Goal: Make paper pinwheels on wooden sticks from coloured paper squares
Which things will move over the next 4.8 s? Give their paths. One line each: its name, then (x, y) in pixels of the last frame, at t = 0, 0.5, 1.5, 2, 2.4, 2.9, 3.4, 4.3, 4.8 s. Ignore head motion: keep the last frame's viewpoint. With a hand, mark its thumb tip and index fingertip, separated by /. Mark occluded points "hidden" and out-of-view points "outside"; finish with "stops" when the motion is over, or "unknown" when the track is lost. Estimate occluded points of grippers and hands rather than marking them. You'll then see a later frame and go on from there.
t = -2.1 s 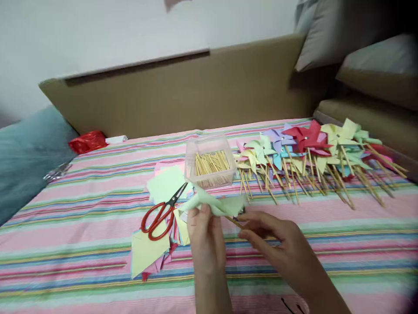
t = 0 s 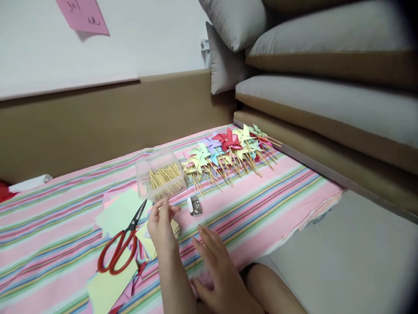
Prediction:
yellow pinwheel paper: (149, 240) (149, 240) (154, 241) (151, 244) (150, 221) (167, 201) (174, 213) (189, 209) (194, 205)
small white labelled box: (152, 234) (152, 234) (117, 250) (114, 254) (128, 246) (156, 236) stops
left hand: (169, 200)/(169, 199) (122, 236)/(120, 236) (122, 242)/(113, 247) (119, 246)/(109, 250) (139, 241)/(124, 245) (163, 241)/(149, 229) (133, 214)/(166, 203) (192, 204)/(188, 201) (193, 202)/(196, 199)
right hand: (201, 279)/(192, 242) (167, 204)/(164, 204) (170, 250)/(161, 247) (165, 241)/(163, 248) (166, 219)/(169, 220) (181, 202)/(185, 203) (195, 206)/(193, 215) (204, 209)/(204, 210) (202, 202)/(206, 201)

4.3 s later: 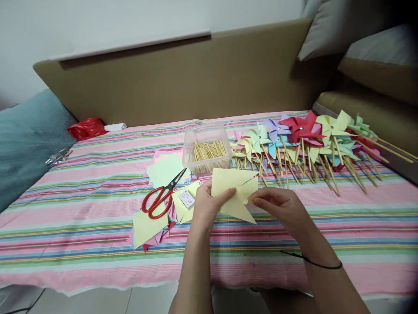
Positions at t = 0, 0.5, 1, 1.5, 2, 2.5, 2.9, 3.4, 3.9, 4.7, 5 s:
yellow pinwheel paper: (235, 192) (241, 190) (243, 191) (240, 187) (240, 201) (239, 214) (235, 214) (235, 209) (234, 210) (234, 210) (236, 206)
left hand: (237, 188)/(231, 182) (239, 186)/(241, 184) (244, 188)/(242, 185) (240, 185)/(234, 179) (233, 190)/(227, 184) (237, 206)/(238, 203) (235, 201)/(231, 197) (234, 196)/(230, 195) (233, 196)/(229, 194) (232, 196)/(229, 193) (230, 190)/(225, 185)
right hand: (252, 200)/(250, 201) (249, 190)/(253, 191) (248, 189)/(252, 192) (248, 186)/(263, 173) (244, 195)/(254, 174) (237, 202)/(246, 179) (235, 203)/(241, 180) (234, 198)/(241, 176) (234, 196)/(243, 177) (234, 196)/(243, 177) (237, 193)/(246, 176)

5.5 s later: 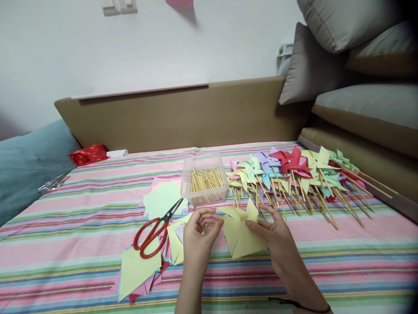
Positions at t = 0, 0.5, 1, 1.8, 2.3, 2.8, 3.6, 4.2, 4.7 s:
yellow pinwheel paper: (242, 229) (243, 224) (243, 228) (243, 228) (243, 228) (241, 230) (239, 228) (238, 231) (220, 218)
left hand: (222, 219)/(214, 213) (237, 223)/(229, 217) (240, 225)/(230, 223) (244, 228)/(230, 220) (244, 226)/(227, 219) (244, 227)/(226, 220) (241, 226)/(223, 216) (239, 227)/(218, 214) (217, 213)/(198, 210)
right hand: (246, 217)/(258, 205) (247, 217)/(259, 205) (245, 220)/(259, 205) (246, 222)/(259, 204) (246, 222)/(258, 203) (243, 224)/(256, 203) (242, 223)/(254, 205) (240, 226)/(252, 204) (233, 239)/(227, 231)

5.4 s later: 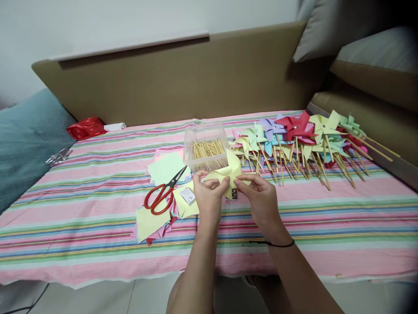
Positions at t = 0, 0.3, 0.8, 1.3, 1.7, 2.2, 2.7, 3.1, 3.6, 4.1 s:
yellow pinwheel paper: (231, 175) (233, 175) (233, 176) (233, 175) (227, 176) (229, 179) (231, 190) (210, 181) (201, 179) (200, 180)
left hand: (230, 177)/(207, 175) (232, 177)/(210, 175) (232, 176)/(210, 174) (233, 177)/(210, 174) (227, 176)/(206, 175) (228, 179)/(207, 174) (231, 191)/(216, 176) (210, 181)/(191, 174) (198, 178)/(180, 174) (198, 180)/(179, 177)
right hand: (235, 180)/(238, 178) (236, 179)/(240, 178) (235, 180)/(238, 179) (236, 178)/(239, 178) (232, 179)/(254, 168) (232, 178)/(252, 165) (231, 191)/(243, 169) (242, 176)/(245, 171) (231, 189)/(226, 190) (234, 187)/(231, 192)

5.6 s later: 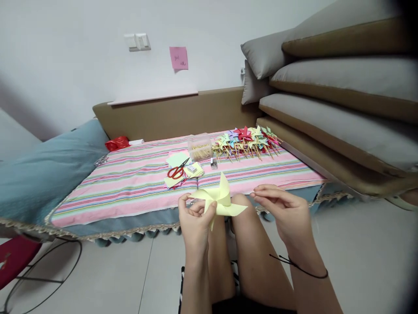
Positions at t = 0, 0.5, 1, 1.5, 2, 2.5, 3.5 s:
yellow pinwheel paper: (219, 200) (217, 200) (216, 192) (216, 191) (219, 193) (222, 195) (224, 195)
small metal thumbtack: (252, 193) (222, 204) hidden hidden hidden hidden hidden
left hand: (216, 201)/(192, 198) (216, 203)/(192, 199) (217, 196)/(196, 194) (217, 194)/(198, 192) (219, 197)/(199, 193) (220, 199)/(202, 192) (222, 198)/(206, 192)
right hand: (255, 198)/(257, 194) (228, 207)/(226, 208) (224, 199)/(225, 197) (221, 196)/(222, 194) (222, 198)/(229, 185) (222, 202)/(235, 179) (225, 197)/(236, 177)

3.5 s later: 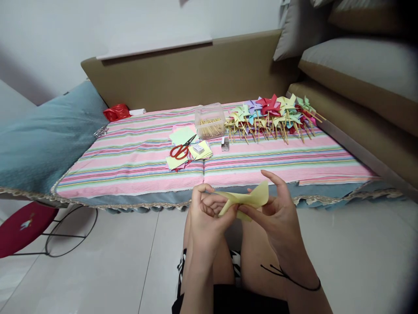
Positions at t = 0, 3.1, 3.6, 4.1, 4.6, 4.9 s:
yellow pinwheel paper: (240, 201) hidden hidden hidden (202, 207) (219, 221)
wooden stick: hidden hidden hidden (206, 101) (227, 198) (239, 214)
right hand: (242, 205)/(261, 173) (203, 117)/(204, 118) (201, 129)/(204, 128) (206, 106)/(202, 108) (228, 202)/(222, 210) (242, 220)/(234, 227)

